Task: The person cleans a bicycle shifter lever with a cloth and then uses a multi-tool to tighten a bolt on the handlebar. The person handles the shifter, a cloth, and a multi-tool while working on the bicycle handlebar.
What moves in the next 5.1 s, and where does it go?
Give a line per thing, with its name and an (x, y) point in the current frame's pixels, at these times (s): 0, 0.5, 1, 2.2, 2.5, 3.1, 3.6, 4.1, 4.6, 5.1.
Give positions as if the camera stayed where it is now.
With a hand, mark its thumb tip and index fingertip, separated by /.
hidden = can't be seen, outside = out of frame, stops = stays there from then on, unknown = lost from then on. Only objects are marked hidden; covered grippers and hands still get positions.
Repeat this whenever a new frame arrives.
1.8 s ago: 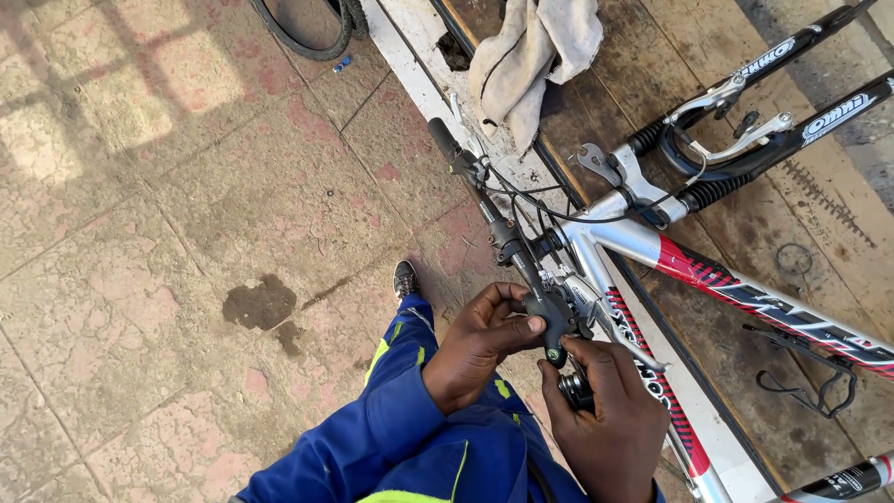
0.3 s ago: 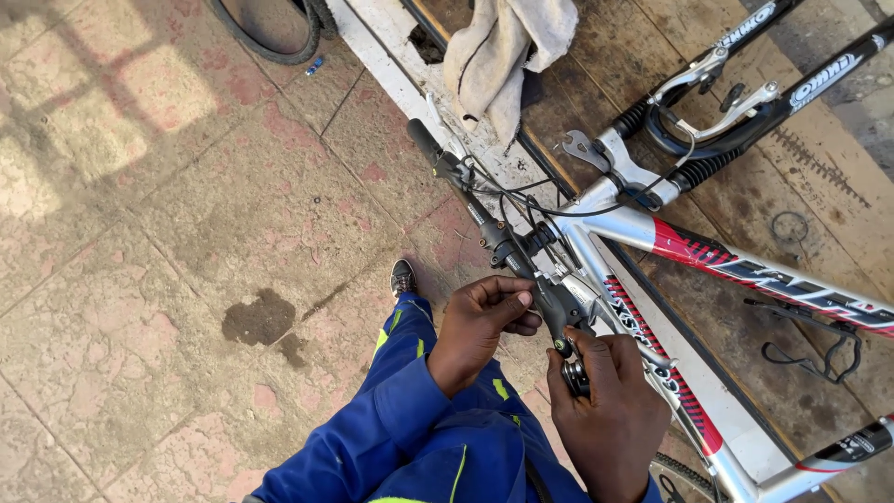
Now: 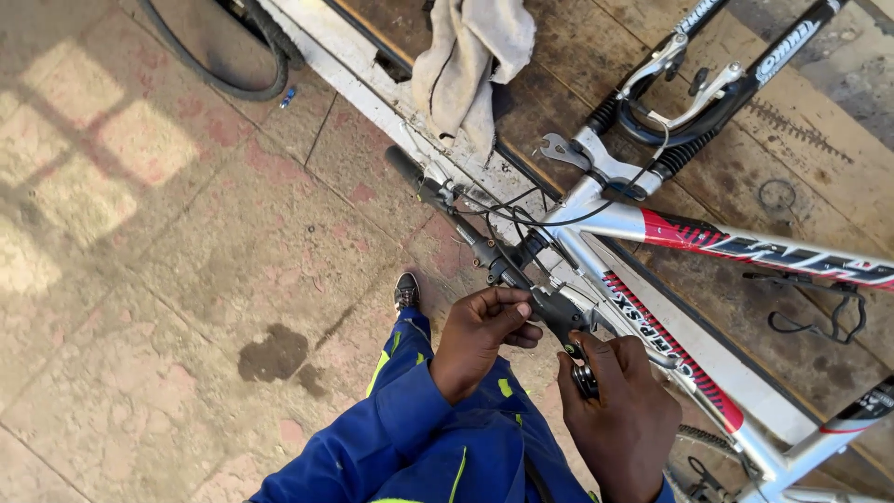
black folding multi-tool: (584, 379) (575, 369) (584, 373) (587, 373) (580, 368) (581, 373) (578, 372) (582, 372) (559, 354) (572, 358)
left hand: (529, 308)/(531, 299) (523, 307)/(524, 303) (521, 304)/(520, 301) (532, 292)/(533, 306) (542, 291)/(534, 311) (533, 305)/(530, 308) (533, 299)/(531, 306) (535, 303)/(528, 308) (537, 296)/(530, 309) (535, 288)/(526, 305)
right hand: (564, 355)/(576, 336) (559, 338)/(576, 332) (562, 336)/(600, 344) (566, 339)/(608, 343) (561, 326)/(594, 339) (575, 331)/(595, 345) (572, 330)/(596, 344) (571, 331)/(594, 349) (560, 312)/(577, 336) (584, 322)/(574, 336)

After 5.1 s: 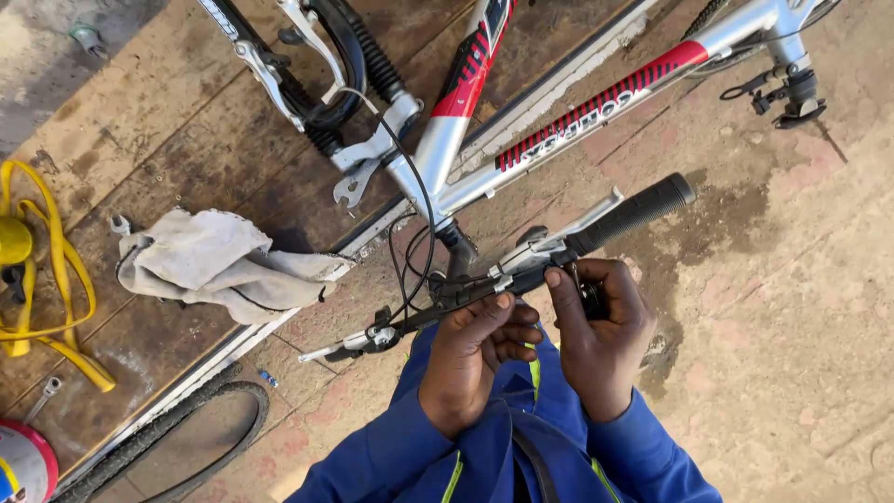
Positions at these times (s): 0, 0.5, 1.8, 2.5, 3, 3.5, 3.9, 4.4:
black folding multi-tool: (592, 300) (583, 304) (551, 326) (559, 332) (560, 327) (564, 320) (563, 345) (590, 384)
left hand: (506, 299)/(522, 305) (504, 304)/(516, 308) (498, 291)/(524, 322) (510, 298)/(525, 306) (505, 302)/(525, 321) (534, 287)/(492, 226) (525, 280)/(505, 238) (522, 285)/(504, 245)
right hand: (556, 274)/(568, 286) (553, 275)/(563, 284) (552, 273)/(575, 276) (556, 292)/(578, 278) (539, 281)/(548, 286) (540, 277)/(546, 290) (531, 339)/(571, 291) (594, 394)/(567, 327)

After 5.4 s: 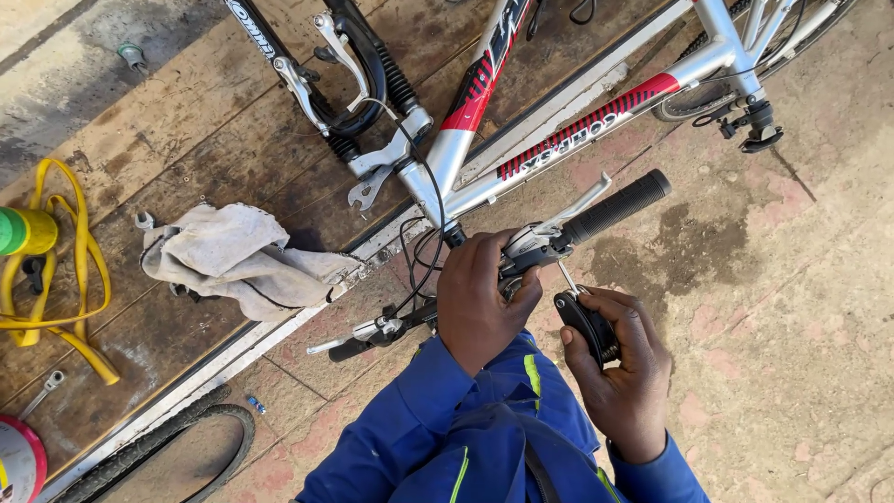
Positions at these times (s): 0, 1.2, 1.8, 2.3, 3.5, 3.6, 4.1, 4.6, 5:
black folding multi-tool: (587, 327) (574, 316) (579, 310) (571, 316) (598, 315) (599, 314) (599, 310) (583, 316) (580, 323)
left hand: (533, 268)/(517, 234) (531, 267)/(516, 232) (532, 268)/(515, 231) (532, 269)/(514, 234) (582, 291)/(572, 300) (583, 291)/(569, 301) (561, 293)/(586, 310) (580, 306)/(589, 305) (573, 306)/(602, 286)
right hand: (568, 327)/(582, 303) (552, 318)/(567, 293) (575, 310)/(573, 292) (595, 291)/(581, 290) (575, 342)/(607, 316) (588, 333)/(608, 312) (618, 320)/(599, 325) (621, 335)/(585, 359) (610, 331)/(599, 319)

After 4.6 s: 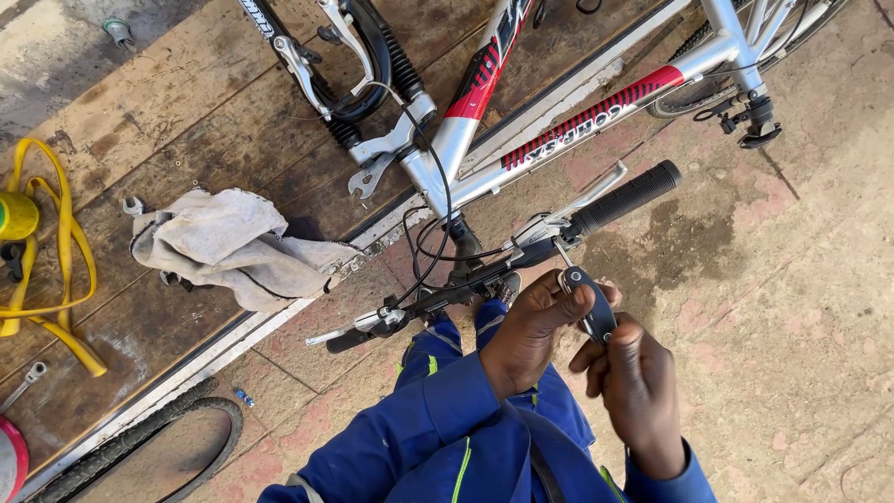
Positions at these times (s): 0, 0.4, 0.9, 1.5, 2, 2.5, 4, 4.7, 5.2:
left hand: (588, 293)/(595, 293) (581, 293)/(608, 274) (586, 283)/(570, 290) (587, 283)/(571, 282) (585, 290)/(574, 286) (571, 291)/(589, 275) (584, 309)/(611, 273) (573, 292)/(600, 264) (590, 279)/(561, 287)
right hand: (627, 322)/(589, 346) (615, 318)/(603, 307) (582, 332)/(594, 308) (569, 342)/(610, 308) (577, 340)/(608, 306) (605, 332)/(585, 322) (606, 327)/(611, 297) (606, 320)/(601, 320) (560, 343)/(609, 305)

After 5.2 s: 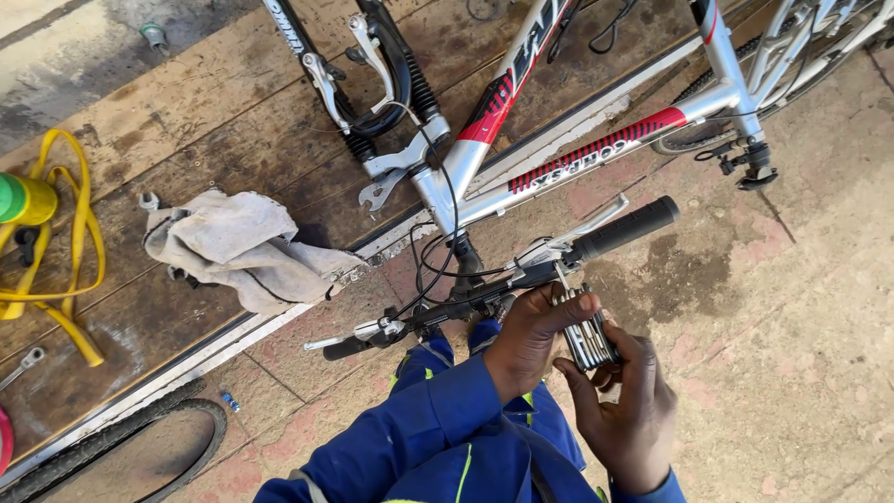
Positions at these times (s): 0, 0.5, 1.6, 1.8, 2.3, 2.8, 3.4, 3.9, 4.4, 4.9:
black folding multi-tool: (584, 328) (595, 322) (582, 325) (577, 325) (578, 323) (577, 358) (570, 360) (585, 391) (564, 374) (552, 353)
left hand: (593, 302)/(564, 308) (581, 313)/(599, 296) (579, 310)/(587, 300) (570, 307)/(584, 309) (546, 295)/(585, 316) (540, 348)/(547, 338) (523, 297)/(512, 275) (522, 290)/(511, 277) (508, 326)/(509, 316) (528, 309)/(535, 294)
right hand: (559, 363)/(609, 329) (642, 339)/(584, 365) (557, 334)/(602, 300) (553, 336)/(596, 300) (579, 332)/(576, 311) (561, 383)/(592, 347) (540, 373)/(577, 334) (559, 403)/(592, 367) (536, 380)/(574, 352) (532, 359)/(567, 341)

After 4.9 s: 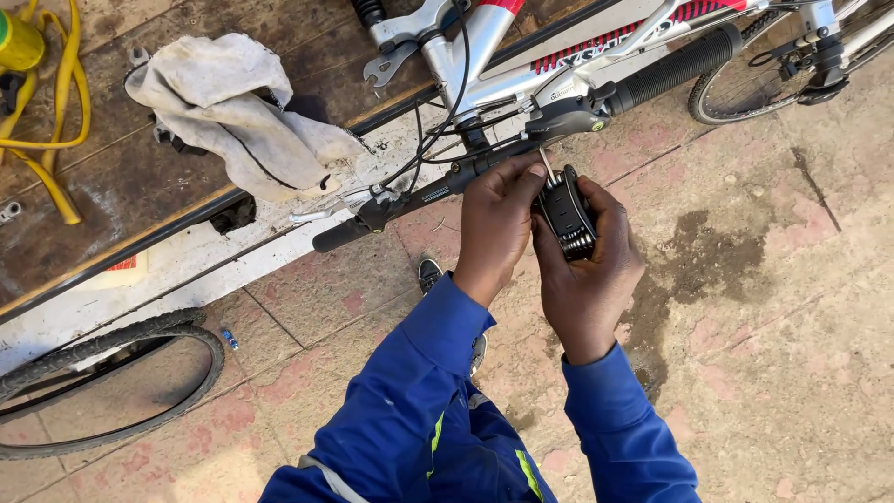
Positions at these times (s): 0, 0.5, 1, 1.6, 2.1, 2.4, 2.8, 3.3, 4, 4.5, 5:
left hand: (542, 168)/(552, 155) (543, 165)/(555, 150) (546, 166)/(550, 148) (547, 166)/(545, 145) (542, 163)/(544, 142) (547, 157)/(545, 142) (557, 158)/(558, 141) (522, 159)/(562, 149) (551, 179)/(556, 181) (552, 194)/(557, 190) (520, 175)/(564, 175)
right hand: (542, 214)/(586, 185) (542, 211)/(586, 182) (545, 211)/(579, 187) (547, 213)/(576, 195) (540, 210)/(576, 190) (555, 208)/(570, 197) (541, 211)/(587, 188) (588, 208)/(546, 220) (553, 241)/(575, 222) (563, 238)/(579, 233) (584, 227)/(570, 217)

